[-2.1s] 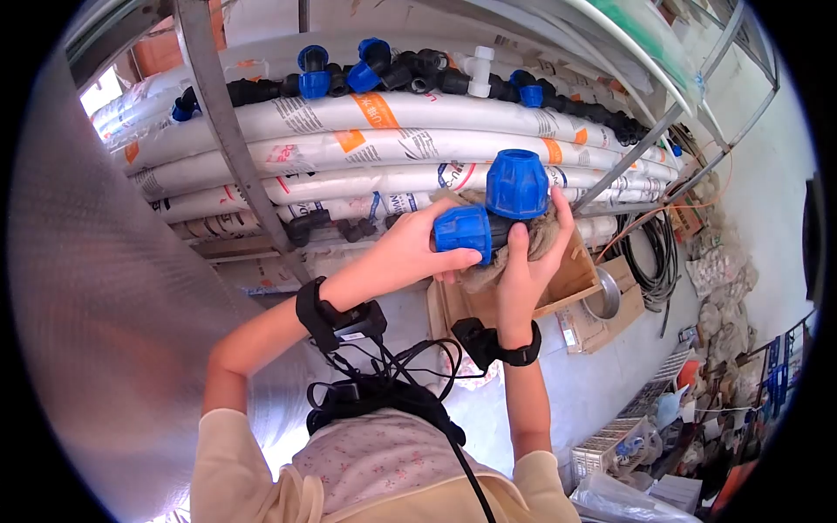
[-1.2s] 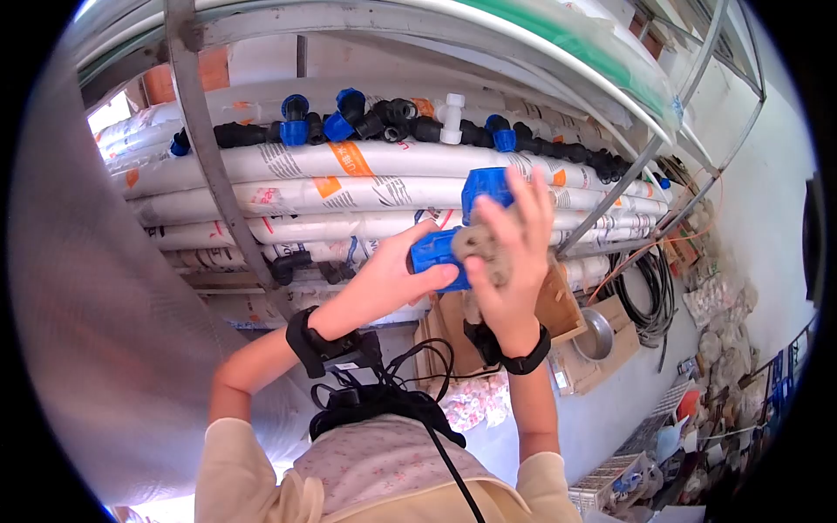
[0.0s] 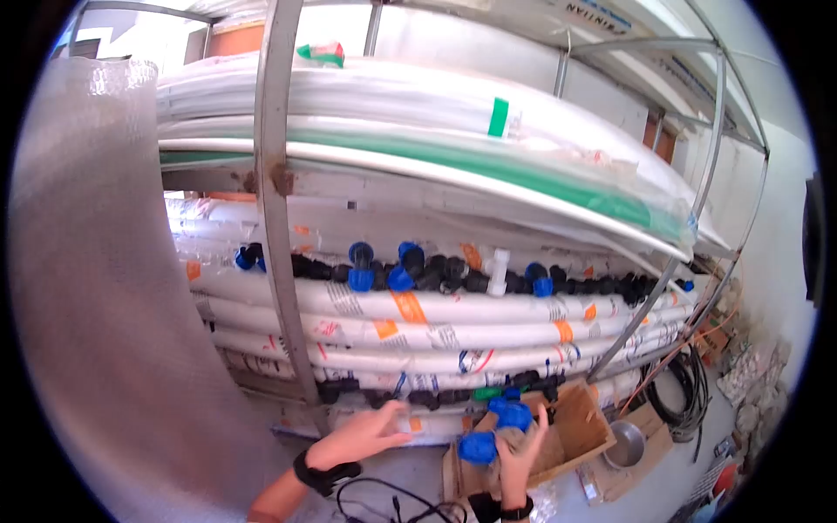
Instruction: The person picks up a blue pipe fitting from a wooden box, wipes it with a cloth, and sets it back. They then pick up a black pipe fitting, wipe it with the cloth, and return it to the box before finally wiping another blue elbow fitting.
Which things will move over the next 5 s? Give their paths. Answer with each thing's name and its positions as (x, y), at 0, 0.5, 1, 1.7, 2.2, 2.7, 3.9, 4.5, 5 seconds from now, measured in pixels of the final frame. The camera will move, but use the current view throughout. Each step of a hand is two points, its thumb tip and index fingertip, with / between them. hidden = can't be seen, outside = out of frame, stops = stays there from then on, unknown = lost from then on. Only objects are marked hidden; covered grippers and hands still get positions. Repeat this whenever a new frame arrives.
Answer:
large blue and black elbow pipe fitting: (497, 433) (609, 482) (598, 505) (589, 507) (582, 509) (593, 506) (430, 496) (413, 483) (435, 517)
brown wiping cloth: (511, 442) (564, 482) (606, 508) (597, 511) (590, 513) (602, 511) (475, 501) (476, 504) (493, 506)
left hand: (411, 438)/(405, 411) (308, 510)/(302, 510) outside outside/(237, 510) outside/(241, 515) outside outside/(400, 493) outside/(386, 480) outside/(414, 511)
right hand: (496, 441)/(539, 406) (604, 487)/(644, 466) (596, 501)/(635, 481) (589, 511)/(631, 487) (582, 511)/(621, 488) (595, 509)/(630, 483) (456, 492)/(492, 444) (534, 487)/(519, 422) (465, 514)/(468, 465)

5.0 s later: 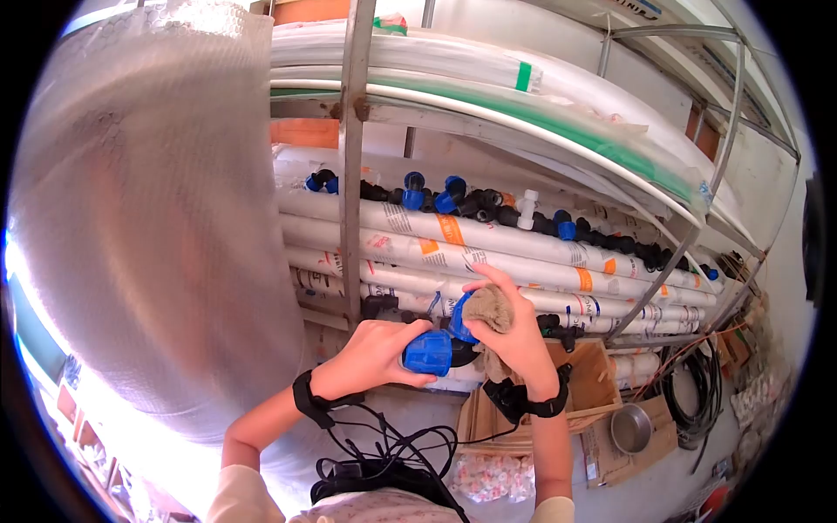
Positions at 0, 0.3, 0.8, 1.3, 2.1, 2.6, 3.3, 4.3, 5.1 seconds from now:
large blue and black elbow pipe fitting: (445, 340) (458, 336) (446, 326) (393, 298) (413, 306) (442, 349) (416, 358) (416, 337) (419, 313)
brown wiping cloth: (489, 319) (510, 319) (503, 321) (443, 320) (446, 321) (489, 333) (439, 334) (447, 336) (460, 335)
left hand: (431, 376)/(429, 331) (442, 370)/(428, 311) (445, 347)/(441, 331) (396, 311)/(393, 303) (415, 330)/(412, 287) (442, 369)/(440, 335) (419, 366)/(422, 340) (407, 354)/(405, 328) (407, 344)/(392, 312)
right hand: (467, 324)/(473, 271) (490, 314)/(499, 287) (491, 312)/(496, 300) (430, 311)/(436, 291) (437, 299)/(441, 287) (482, 318)/(481, 308) (423, 319)/(428, 297) (437, 321)/(436, 303) (448, 320)/(453, 307)

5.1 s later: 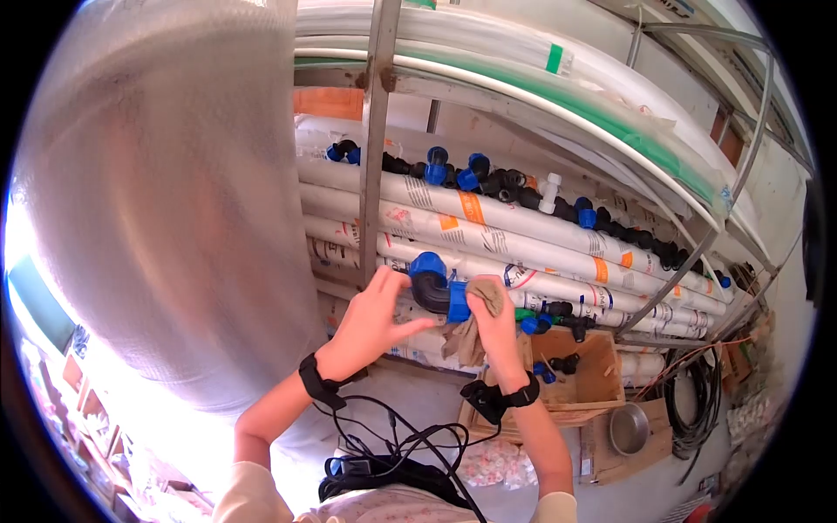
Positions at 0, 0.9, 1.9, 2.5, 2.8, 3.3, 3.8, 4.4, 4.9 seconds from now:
large blue and black elbow pipe fitting: (437, 289) (428, 288) (432, 307) (413, 313) (419, 316) (428, 324) (424, 324) (415, 298) (419, 295)
brown wiping cloth: (476, 314) (466, 328) (488, 303) (439, 286) (457, 280) (490, 303) (461, 302) (460, 282) (450, 299)
left hand: (423, 320)/(409, 286) (425, 298)/(422, 263) (430, 314)/(436, 294) (410, 304)/(424, 303) (415, 310)/(430, 311) (425, 329)/(436, 310) (427, 336)/(419, 310) (405, 316)/(400, 286) (407, 309)/(414, 284)
right hand: (466, 298)/(471, 285) (446, 325)/(462, 298) (475, 304)/(486, 270) (427, 272)/(434, 255) (444, 258)/(451, 249) (490, 277)/(485, 265) (449, 279)/(453, 272) (455, 257)/(451, 246) (440, 270)/(446, 269)

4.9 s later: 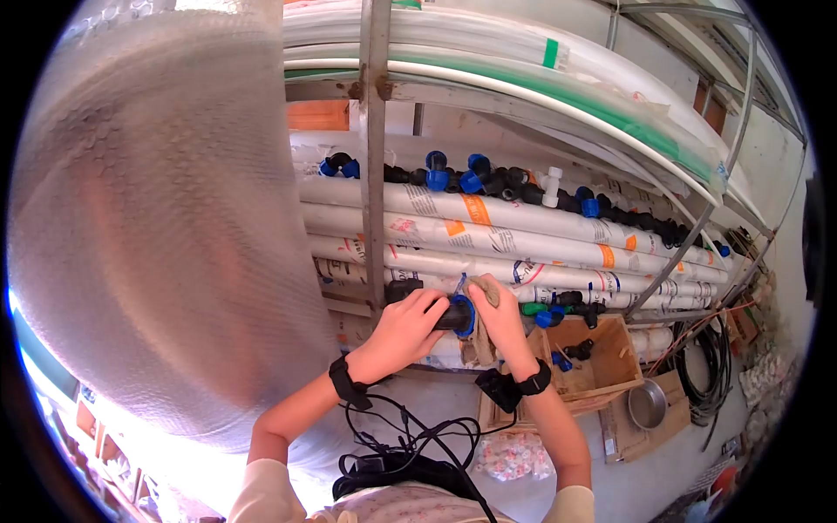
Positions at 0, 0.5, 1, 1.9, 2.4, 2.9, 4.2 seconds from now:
large blue and black elbow pipe fitting: (452, 315) (471, 330) (460, 330) (474, 336) (459, 308) (426, 305) (457, 313)
brown wiping cloth: (483, 314) (506, 340) (492, 356) (519, 354) (508, 317) (459, 318) (498, 345)
left hand: (440, 331)/(446, 305) (449, 348)/(458, 318) (430, 342)/(453, 323) (467, 335)/(462, 295) (456, 320)/(444, 276) (436, 324)/(432, 283) (452, 317)/(424, 276)
right hand: (470, 287)/(474, 284) (523, 289)/(499, 289) (495, 306)/(481, 298) (503, 349)/(505, 333) (497, 301)/(503, 284) (454, 299)/(462, 281) (497, 320)/(496, 309)

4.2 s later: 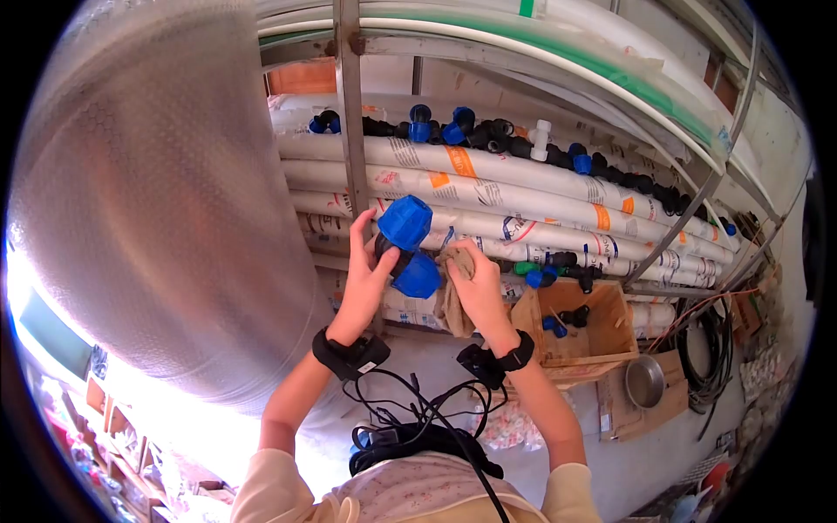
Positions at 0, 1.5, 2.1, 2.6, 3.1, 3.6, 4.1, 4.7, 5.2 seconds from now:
large blue and black elbow pipe fitting: (407, 247) (437, 316) (356, 324) (405, 315) (373, 306) (371, 305) (383, 284) (394, 171) (392, 117)
brown wiping cloth: (454, 285) (473, 290) (628, 431) (592, 462) (587, 386) (562, 363) (582, 376) (594, 394) (591, 363)
left hand: (399, 250)/(374, 209) (441, 288)/(449, 283) (359, 319)/(349, 300) (410, 315)/(399, 290) (376, 300)/(368, 285) (374, 300)/(366, 287) (390, 273)/(379, 264) (403, 159)/(393, 151) (402, 114)/(396, 103)
right hand: (453, 259)/(453, 248) (465, 274)/(472, 267) (653, 410)/(657, 407) (613, 446)/(614, 446) (600, 372)/(601, 372) (569, 347)/(575, 344) (594, 360)/(598, 357) (611, 376)/(612, 376) (603, 347)/(605, 348)

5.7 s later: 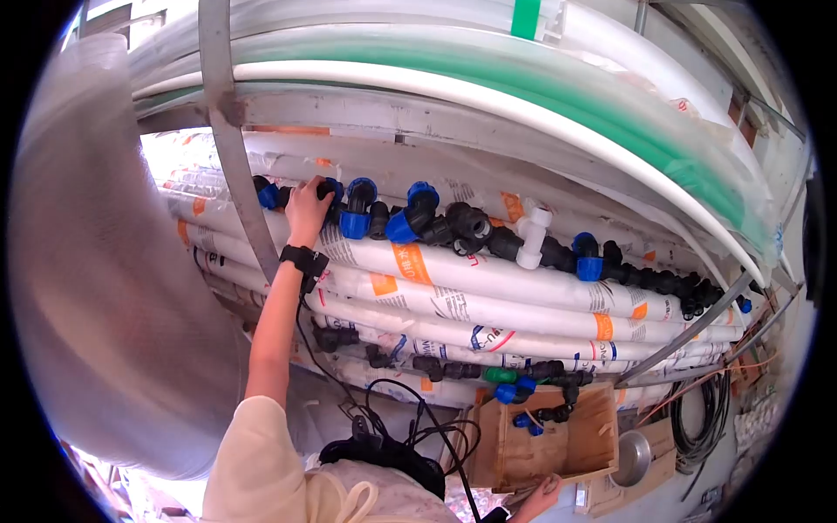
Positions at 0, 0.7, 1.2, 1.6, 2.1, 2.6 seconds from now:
brown wiping cloth: (534, 490) (529, 498) (533, 521) outside outside outside
left hand: (330, 195)/(322, 180) (328, 194)/(316, 179) (321, 235)/(322, 216) (388, 380)/(398, 369) (495, 449)/(505, 436) (571, 437)/(567, 432)
right hand: (550, 477)/(555, 474) (548, 486)/(551, 484) (557, 506)/(559, 505) outside outside outside

